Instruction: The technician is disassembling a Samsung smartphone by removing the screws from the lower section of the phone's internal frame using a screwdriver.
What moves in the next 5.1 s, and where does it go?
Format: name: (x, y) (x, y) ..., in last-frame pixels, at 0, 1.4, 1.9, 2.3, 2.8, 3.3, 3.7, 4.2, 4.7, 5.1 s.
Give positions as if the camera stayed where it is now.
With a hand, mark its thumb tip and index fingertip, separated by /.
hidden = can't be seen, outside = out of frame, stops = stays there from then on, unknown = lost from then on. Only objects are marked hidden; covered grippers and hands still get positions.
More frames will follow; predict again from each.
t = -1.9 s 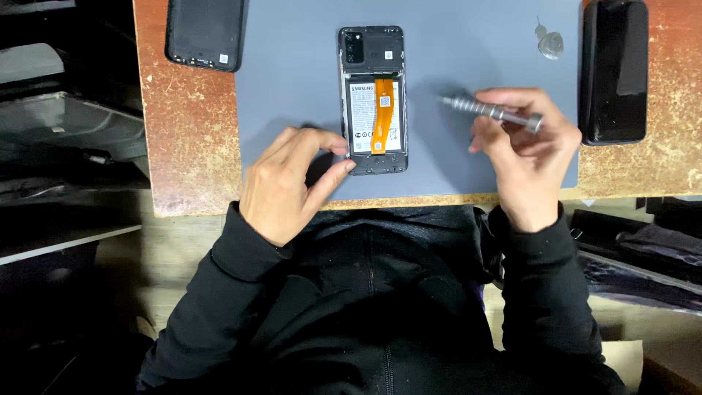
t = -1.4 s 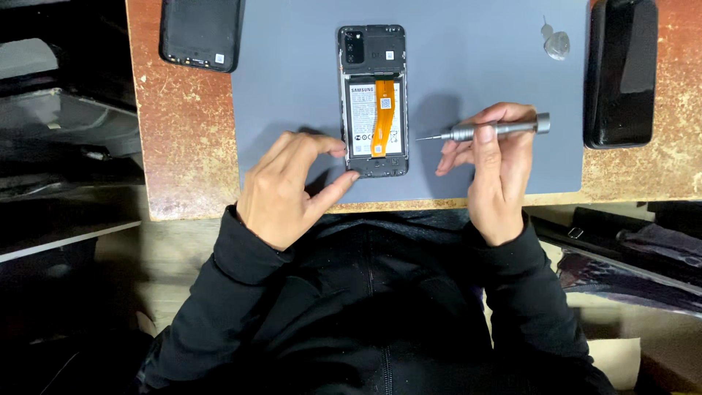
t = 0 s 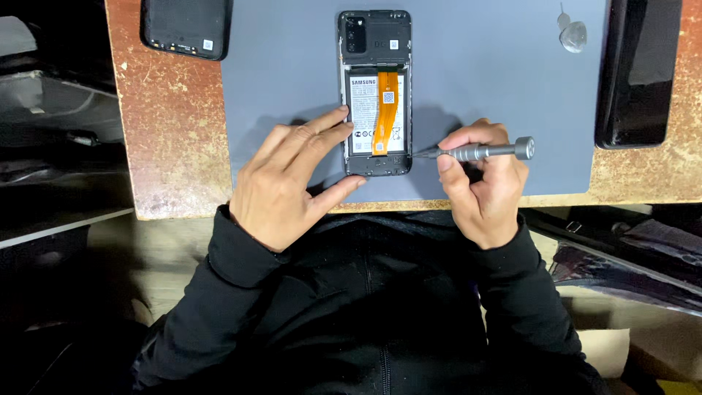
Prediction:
silver precision screwdriver: (476, 151) (456, 146) (462, 146) (456, 143) (457, 143) (455, 138) (460, 138) (462, 142) (453, 146) (458, 137)
right hand: (446, 155)/(451, 144) (422, 152)/(434, 137) (429, 150)/(440, 141) (433, 151)/(455, 140) (427, 153)/(437, 132) (437, 148)/(441, 138) (442, 148)/(445, 129) (434, 148)/(446, 120) (419, 150)/(433, 137) (435, 148)/(442, 118)

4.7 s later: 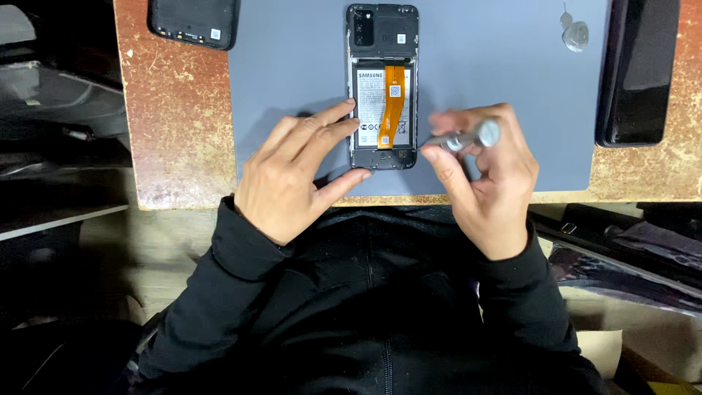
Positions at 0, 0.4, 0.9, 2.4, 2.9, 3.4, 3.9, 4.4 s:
silver precision screwdriver: (460, 140) (464, 131) (475, 125) (506, 54) (474, 163) (471, 165) (467, 159) (467, 147)
right hand: (426, 143)/(440, 131) (441, 142)/(449, 112) (453, 134)/(458, 113) (478, 65)/(484, 66) (449, 168)/(454, 153) (446, 169)/(451, 157) (442, 167)/(449, 155) (442, 160)/(443, 144)

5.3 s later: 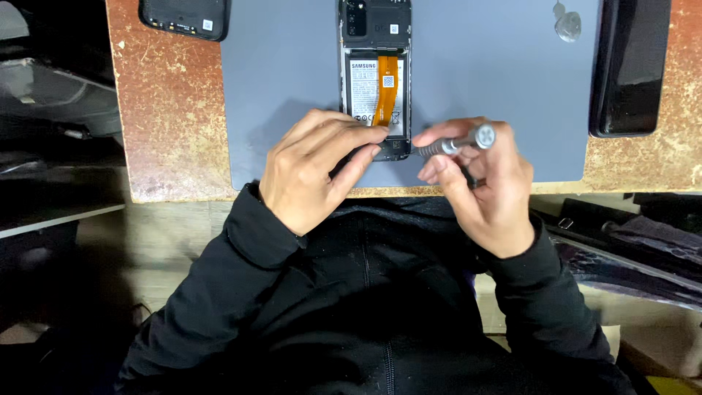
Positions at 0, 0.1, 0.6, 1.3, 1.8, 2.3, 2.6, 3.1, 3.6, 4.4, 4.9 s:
left hand: (377, 146)/(382, 134) (377, 146)/(382, 133) (375, 145)/(381, 134) (376, 144)/(381, 132) (376, 145)/(380, 132) (378, 148)/(381, 133) (376, 148)/(381, 132) (378, 149)/(382, 132) (397, 164)/(395, 145) (401, 157)/(394, 150) (402, 156)/(394, 157)
right hand: (431, 161)/(448, 138) (421, 160)/(436, 141) (422, 156)/(432, 140) (415, 157)/(427, 140) (427, 154)/(438, 132) (418, 154)/(426, 138) (423, 155)/(430, 137) (420, 150)/(430, 140) (440, 145)/(446, 131) (437, 148)/(443, 131) (440, 151)/(440, 137)

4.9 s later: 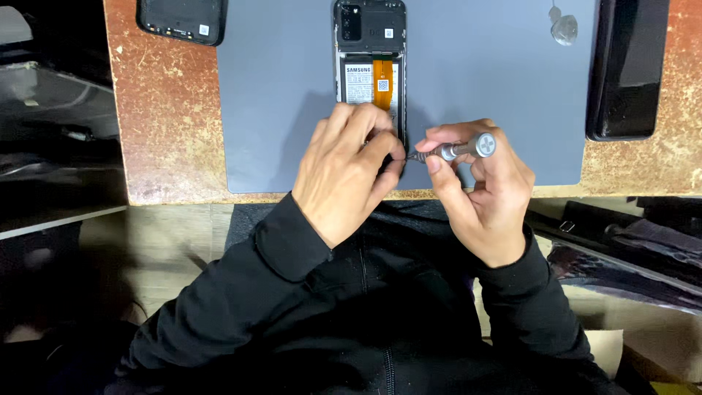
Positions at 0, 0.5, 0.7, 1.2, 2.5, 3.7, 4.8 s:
silver precision screwdriver: (451, 151) (461, 152) (455, 154) (450, 154) (438, 160) (457, 141) hidden
right hand: (436, 153)/(436, 139) (444, 154)/(450, 139) (438, 155)/(444, 139) (433, 154)/(436, 141) (410, 158)/(422, 144) (432, 145)/(435, 138) unknown

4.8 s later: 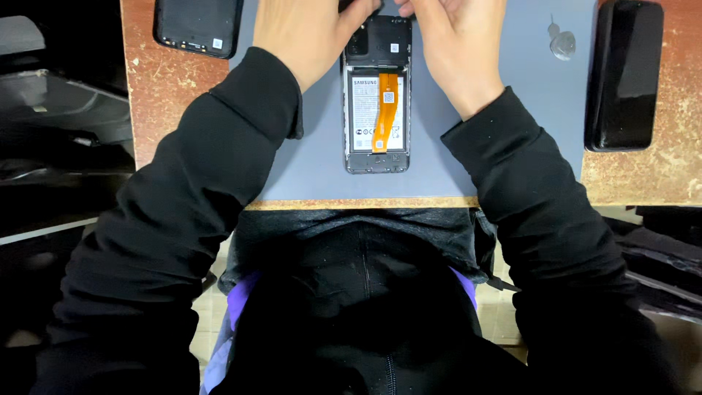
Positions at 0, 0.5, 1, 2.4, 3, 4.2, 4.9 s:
silver precision screwdriver: hidden (463, 88) (440, 160) (417, 163) (407, 170) (417, 151) (417, 148)

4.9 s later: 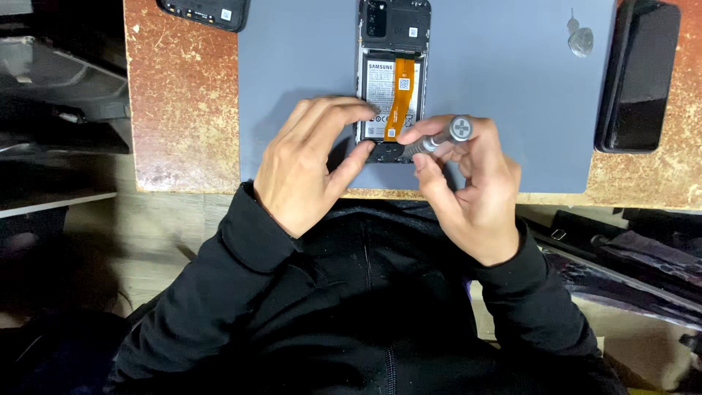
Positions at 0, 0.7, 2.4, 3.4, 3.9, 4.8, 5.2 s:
silver precision screwdriver: (435, 140) (434, 144) (499, 9) (490, 45) (453, 138) (446, 141) (439, 139)
left hand: (371, 140)/(370, 117) (371, 141)/(370, 116) (366, 60)/(366, 36) unknown
right hand: (416, 154)/(427, 135) (413, 150)/(415, 136) (473, 13)/(479, 15) (460, 53)/(476, 24) (434, 141)/(439, 127) (427, 144)/(434, 130) (419, 143)/(429, 130)

